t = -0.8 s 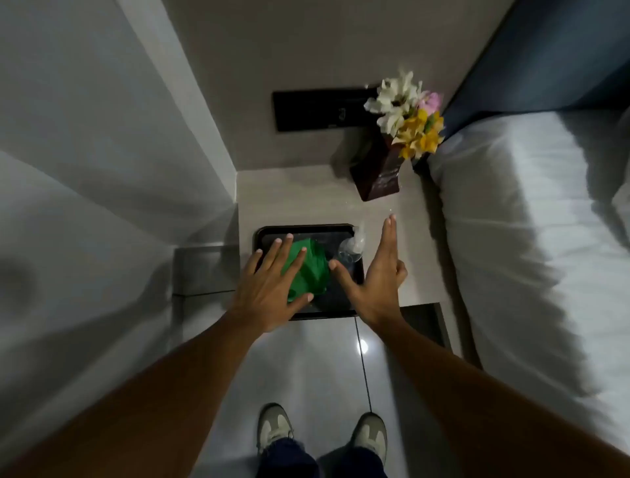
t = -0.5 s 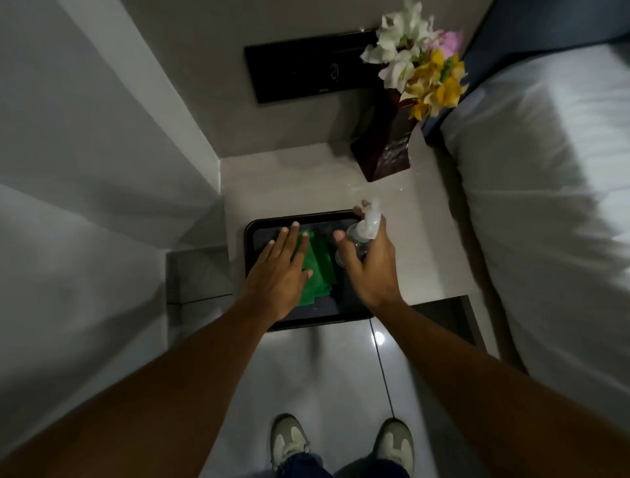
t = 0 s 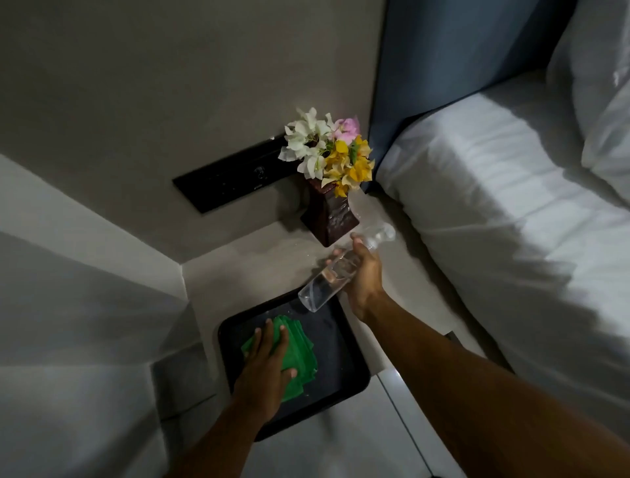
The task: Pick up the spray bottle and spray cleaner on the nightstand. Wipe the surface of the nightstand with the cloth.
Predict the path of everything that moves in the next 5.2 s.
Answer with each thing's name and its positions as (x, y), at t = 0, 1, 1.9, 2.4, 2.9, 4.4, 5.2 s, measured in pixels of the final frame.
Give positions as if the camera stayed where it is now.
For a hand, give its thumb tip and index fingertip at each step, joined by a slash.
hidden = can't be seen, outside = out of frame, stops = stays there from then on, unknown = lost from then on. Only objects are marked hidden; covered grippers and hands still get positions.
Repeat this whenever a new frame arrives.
clear spray bottle: (341, 270) (321, 259) (258, 255) stops
green cloth: (285, 357) (285, 357) (285, 357) (279, 360) (277, 349) (351, 216) (361, 211)
left hand: (295, 365)/(284, 321) (294, 365)/(284, 323) (293, 368)/(282, 324) (261, 362)/(267, 321) (256, 361)/(265, 324) (340, 210)/(371, 152) (344, 206)/(368, 151)
right hand: (353, 243)/(349, 238) (328, 238)/(324, 232) (236, 263)/(253, 237) (277, 406)/(272, 336) (280, 375)/(270, 340) (334, 210)/(359, 211) (352, 197)/(368, 201)

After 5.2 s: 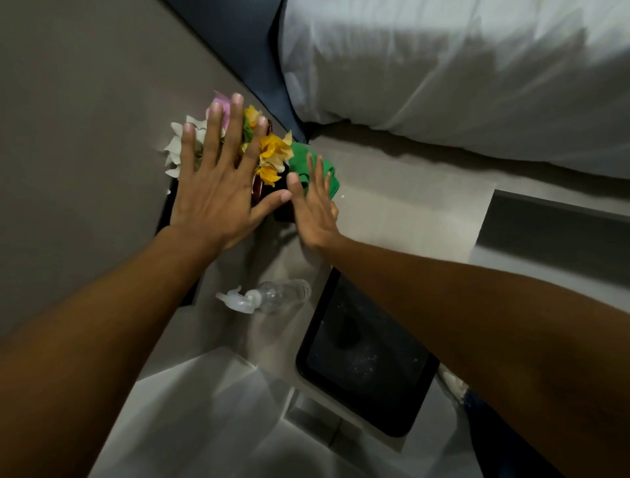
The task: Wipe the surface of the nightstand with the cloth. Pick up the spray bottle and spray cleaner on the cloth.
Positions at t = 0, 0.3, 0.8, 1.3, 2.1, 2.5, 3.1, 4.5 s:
green cloth: (313, 171) (313, 173) (310, 163) (314, 168) (315, 181) (314, 184) (306, 201) (365, 342)
left hand: (289, 188)/(259, 113) (290, 187)/(258, 113) (290, 187)/(257, 113) (292, 189)/(259, 114) (294, 187)/(257, 113) (293, 189)/(257, 113) (293, 188)/(255, 113) (371, 363)/(334, 343)
right hand: (289, 171)/(311, 152) (290, 177)/(310, 156) (291, 158)/(311, 137) (287, 189)/(310, 161) (281, 214)/(309, 177) (275, 204)/(312, 166) (294, 237)/(300, 196) (338, 324)/(321, 316)

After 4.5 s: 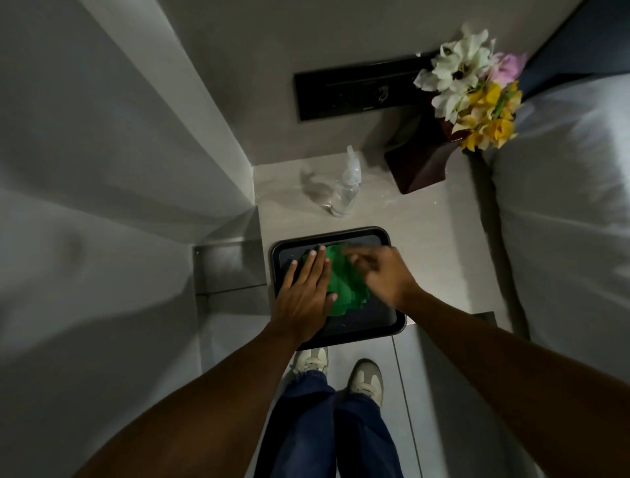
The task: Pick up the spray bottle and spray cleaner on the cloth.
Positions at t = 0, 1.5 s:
clear spray bottle: (345, 187) (391, 255)
right hand: (356, 253)/(348, 237) (377, 267)/(394, 249)

